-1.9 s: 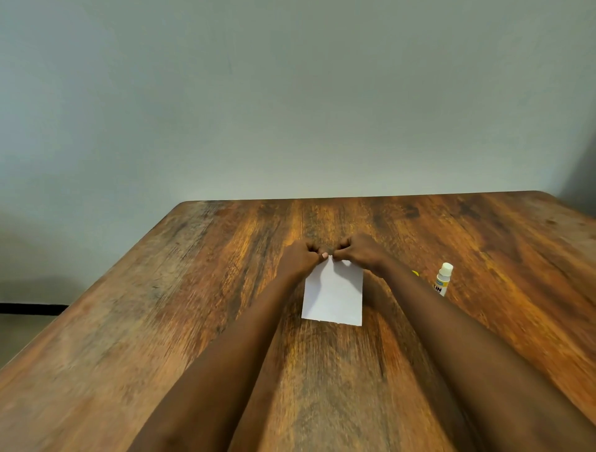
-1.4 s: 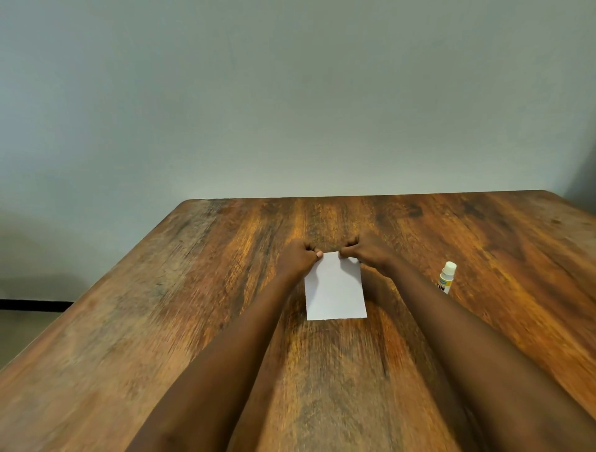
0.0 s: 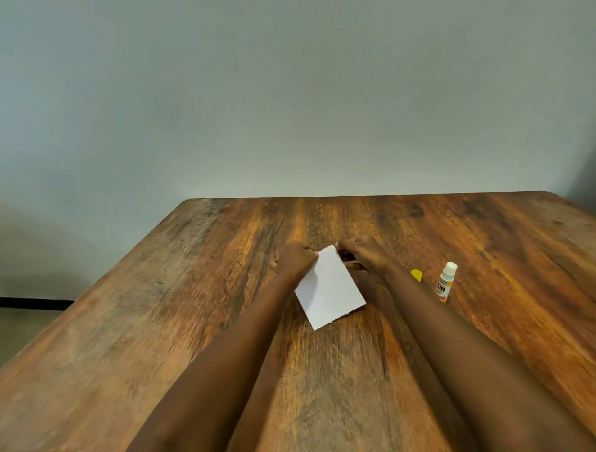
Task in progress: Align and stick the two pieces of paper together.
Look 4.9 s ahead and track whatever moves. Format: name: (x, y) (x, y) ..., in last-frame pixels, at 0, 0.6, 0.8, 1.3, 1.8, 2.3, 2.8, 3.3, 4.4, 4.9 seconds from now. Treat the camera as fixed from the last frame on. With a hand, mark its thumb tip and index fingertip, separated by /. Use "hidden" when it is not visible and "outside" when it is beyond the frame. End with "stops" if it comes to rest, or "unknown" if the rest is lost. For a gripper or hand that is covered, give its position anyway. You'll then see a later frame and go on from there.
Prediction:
white paper pieces stuck together: (326, 286) (329, 289) (328, 287) (326, 283) (318, 279) (320, 280) (320, 282) (317, 278) (315, 279) (315, 273)
left hand: (312, 254)/(315, 259) (325, 247)/(325, 253) (317, 244)/(320, 247) (315, 243)/(315, 252) (299, 242)/(300, 249) (293, 254)/(291, 248) (328, 247)/(326, 256) (320, 242)/(321, 246) (314, 238)/(314, 242) (301, 234)/(300, 241)
right hand: (336, 246)/(336, 256) (330, 255)/(333, 262) (333, 256)/(341, 265) (339, 260)/(345, 268) (344, 258)/(345, 264) (343, 251)/(345, 258) (341, 252)/(344, 259) (337, 252)/(337, 258) (331, 253)/(331, 262) (337, 248)/(337, 257)

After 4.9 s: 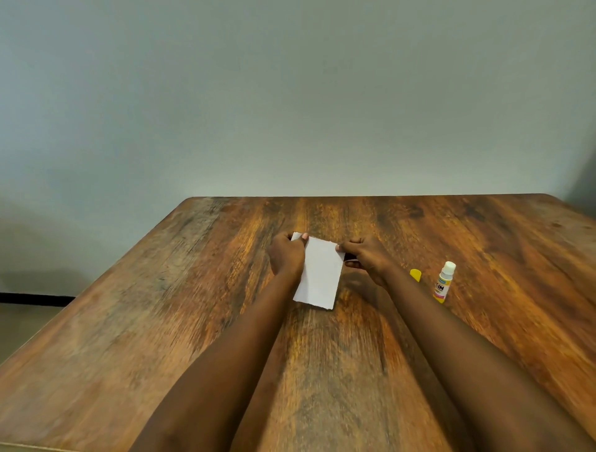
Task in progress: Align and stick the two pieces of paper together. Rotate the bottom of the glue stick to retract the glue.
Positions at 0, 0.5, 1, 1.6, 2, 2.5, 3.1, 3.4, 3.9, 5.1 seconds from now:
left hand: (302, 233)/(301, 239) (307, 240)/(298, 228) (321, 234)/(325, 242) (325, 231)/(319, 234) (311, 227)/(309, 226) (294, 230)/(296, 231) (320, 240)/(321, 242) (309, 236)/(311, 238) (294, 243)/(297, 245) (399, 281)/(392, 271)
right hand: (337, 247)/(337, 255) (335, 245)/(335, 248) (332, 245)/(330, 248) (335, 249)/(335, 253) (335, 257)/(332, 262) (343, 260)/(340, 263) (340, 253)/(342, 259) (337, 253)/(335, 260) (340, 271)/(339, 267) (442, 293)/(442, 304)

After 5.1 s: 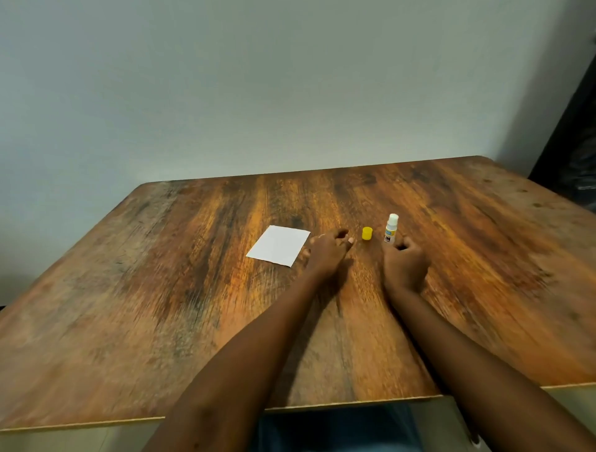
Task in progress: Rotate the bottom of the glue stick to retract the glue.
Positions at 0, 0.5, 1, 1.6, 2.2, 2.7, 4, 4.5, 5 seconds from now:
glue stick: (390, 232) (388, 231) (337, 213) (310, 202) (308, 193) (304, 194) (294, 192) (293, 191) (296, 196)
left hand: (350, 236)/(345, 230) (384, 234)/(386, 227) (338, 213)/(344, 213) (314, 199)/(313, 205) (311, 191)/(308, 192) (306, 190)/(305, 192) (296, 188)/(294, 190) (295, 185)/(293, 187) (297, 190)/(294, 191)
right hand: (388, 242)/(388, 251) (394, 239)/(388, 232) (345, 228)/(342, 222) (306, 222)/(326, 208) (303, 215)/(314, 215) (300, 213)/(303, 214) (293, 211)/(290, 216) (294, 208)/(291, 213) (290, 213)/(296, 215)

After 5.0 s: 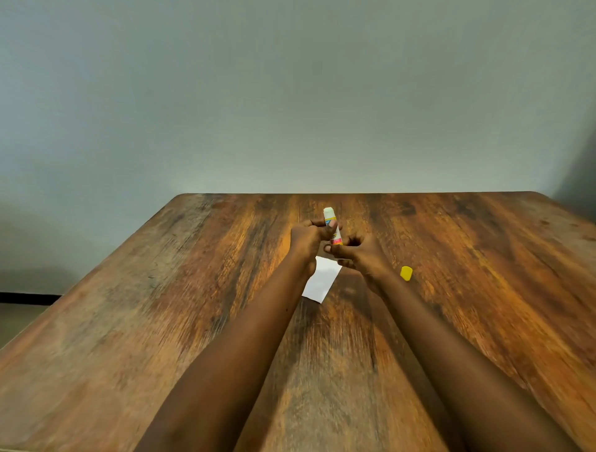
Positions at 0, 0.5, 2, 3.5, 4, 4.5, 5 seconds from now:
glue stick: (333, 228) (338, 233) (334, 234) (336, 234) stops
left hand: (336, 223)/(332, 224) (341, 230)/(338, 229) (335, 227)/(333, 226) (336, 227)/(336, 226) (340, 229)/(339, 228) (344, 234)/(342, 233) (338, 233)/(337, 233)
right hand: (326, 247)/(331, 249) (327, 252)/(337, 253) (336, 248)/(329, 249) (339, 247)/(332, 251) (328, 252)/(338, 249) (329, 256)/(349, 257) (337, 260)/(338, 258)

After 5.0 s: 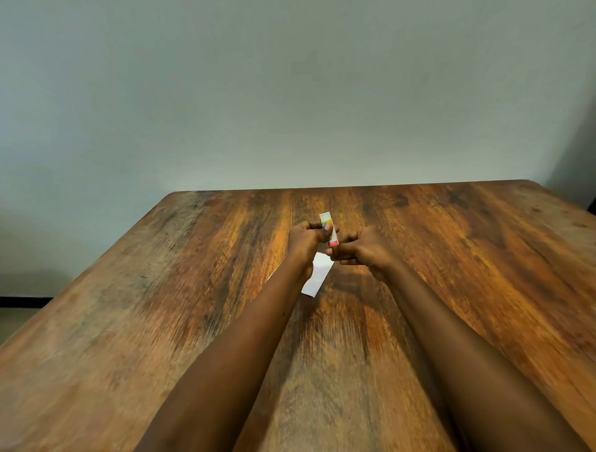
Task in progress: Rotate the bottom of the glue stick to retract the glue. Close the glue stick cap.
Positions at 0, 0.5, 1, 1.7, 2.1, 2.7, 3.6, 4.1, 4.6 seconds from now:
glue stick: (330, 231) (330, 230) (333, 234) (335, 245) (334, 246) (343, 253) (347, 248) (379, 259) (380, 259)
yellow glue stick cap: (400, 263) (400, 263) (400, 263) (377, 253) (367, 227) (349, 234) (355, 231) (383, 243) (382, 243)
left hand: (329, 227)/(329, 226) (331, 229)/(329, 227) (334, 229)/(330, 228) (338, 241)/(334, 234) (334, 241)/(333, 233) (342, 254)/(346, 252) (346, 247)/(344, 244) (330, 249)/(332, 249) (327, 247)/(332, 246)
right hand: (328, 254)/(330, 252) (330, 249)/(327, 249) (331, 255)/(347, 251) (378, 254)/(375, 246) (367, 224)/(363, 220) (349, 234)/(343, 226) (354, 238)/(351, 226) (379, 249)/(376, 234) (374, 252)/(376, 234)

